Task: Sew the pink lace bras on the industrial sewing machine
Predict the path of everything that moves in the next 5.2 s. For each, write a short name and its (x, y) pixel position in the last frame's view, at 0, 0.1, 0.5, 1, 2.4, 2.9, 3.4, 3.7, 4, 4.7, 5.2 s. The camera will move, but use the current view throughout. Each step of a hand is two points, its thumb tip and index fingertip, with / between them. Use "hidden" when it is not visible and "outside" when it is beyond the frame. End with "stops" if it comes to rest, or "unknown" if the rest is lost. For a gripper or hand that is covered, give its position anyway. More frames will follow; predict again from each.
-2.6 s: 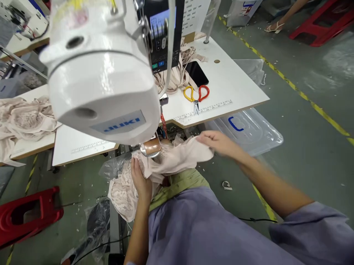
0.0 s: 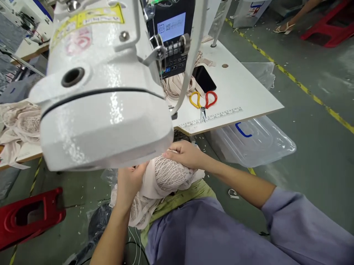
pink lace bra: (166, 175) (166, 173) (166, 172) (167, 174) (158, 177) (159, 171) (163, 165) (163, 164) (166, 164) (193, 201) (163, 175)
left hand: (147, 158)/(145, 170) (146, 158)/(143, 170) (145, 158)/(136, 171) (142, 159)/(139, 172) (152, 161)/(141, 174) (142, 157)/(134, 162) (142, 154)/(132, 154) (140, 154)/(134, 158) (142, 153)/(136, 159) (193, 206)/(183, 193) (148, 156)/(144, 167)
right hand: (162, 154)/(179, 156) (162, 153)/(177, 155) (167, 157)/(163, 153) (185, 172)/(184, 176) (165, 162)/(171, 163) (161, 153)/(165, 150) (164, 152)/(167, 148) (169, 148)/(167, 140) (186, 150)/(174, 149) (179, 202)/(180, 208) (157, 157)/(176, 156)

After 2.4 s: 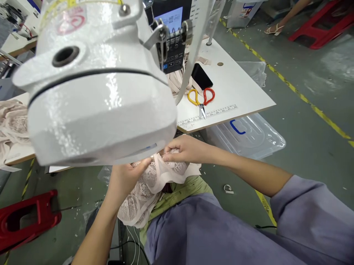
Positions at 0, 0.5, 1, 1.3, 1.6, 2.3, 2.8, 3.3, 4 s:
pink lace bra: (158, 174) (158, 169) (161, 164) (161, 162) (163, 161) (192, 195) (162, 173) (164, 171) (167, 165)
left hand: (150, 159)/(140, 172) (140, 155)/(132, 160) (140, 152)/(129, 152) (138, 152)/(132, 156) (140, 151)/(133, 157) (193, 202)/(182, 189) (146, 154)/(142, 165) (142, 154)/(140, 162) (171, 180)/(162, 169)
right hand: (163, 159)/(170, 160) (159, 150)/(164, 147) (162, 149)/(165, 145) (168, 145)/(165, 138) (184, 147)/(172, 146) (179, 198)/(180, 204) (155, 155)/(174, 153) (158, 152)/(174, 150) (176, 156)/(189, 160)

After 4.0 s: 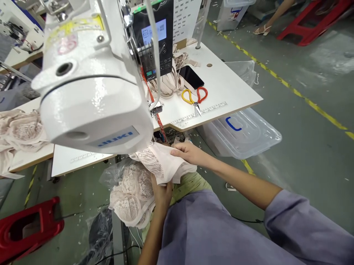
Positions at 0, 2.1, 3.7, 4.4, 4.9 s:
pink lace bra: (163, 162) (179, 158) stops
thread snips on red cord: hidden hidden hidden (166, 161) (177, 156)
right hand: (169, 152)/(182, 155) (175, 155)/(173, 168) unknown

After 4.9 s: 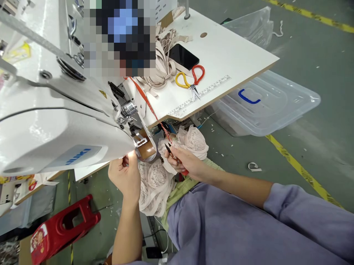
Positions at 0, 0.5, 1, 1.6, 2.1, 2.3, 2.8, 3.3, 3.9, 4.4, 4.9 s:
pink lace bra: (180, 153) (180, 153) (180, 153) (180, 153) (180, 153) (180, 153) (180, 153) (180, 153) (180, 153) (180, 153) (160, 177)
thread snips on red cord: (170, 152) (146, 144) (165, 161) (159, 157) (172, 135) (198, 127) hidden hidden hidden hidden hidden
left hand: (131, 152)/(132, 165) (133, 149)/(136, 158) (150, 166)/(148, 158) (149, 156)/(149, 160) (141, 150)/(146, 162) (138, 148)/(143, 162) (138, 147)/(143, 162) (139, 145)/(143, 160) (141, 150)/(140, 150) (151, 172)/(147, 166) (150, 187)/(152, 184)
right hand: (169, 146)/(166, 158) (142, 149)/(136, 141) (161, 168)/(166, 170) (159, 150)/(161, 166) (178, 133)/(174, 141) (194, 137)/(195, 129) (194, 141)/(193, 134) (181, 141)/(178, 138) (145, 143)/(139, 146) (155, 129)/(156, 131) (163, 182)/(155, 167)

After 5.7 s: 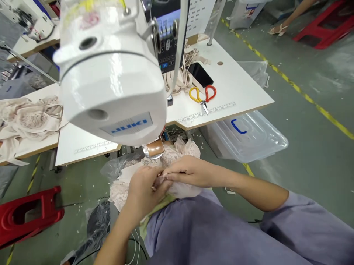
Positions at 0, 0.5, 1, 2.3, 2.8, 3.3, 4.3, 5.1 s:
pink lace bra: (171, 177) (161, 161) (160, 162) (177, 163) (175, 170) (174, 174) (179, 162) (179, 162)
left hand: (168, 179)/(165, 175) (142, 146)/(140, 150) (139, 148)/(138, 152) (166, 179)/(160, 164) (177, 185)/(173, 191) (178, 192)/(179, 198) unknown
right hand: (167, 179)/(167, 188) (154, 143)/(169, 146) (156, 143)/(165, 147) (187, 148)/(195, 156) (191, 196)/(204, 197) (193, 196)/(197, 205) (212, 148)/(213, 145) (191, 161)/(188, 162)

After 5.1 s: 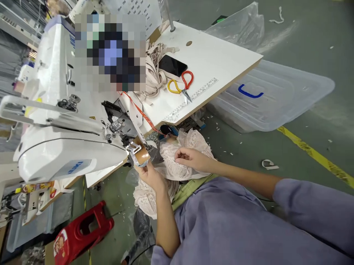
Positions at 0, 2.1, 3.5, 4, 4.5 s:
thread snips on red cord: hidden hidden hidden (157, 169) (146, 164)
left hand: (148, 160)/(144, 156) (146, 189)/(156, 181) (136, 169)/(134, 170) (135, 167)/(136, 168) (140, 170)/(140, 171)
right hand: (175, 160)/(177, 160) (48, 138)/(64, 138) unknown

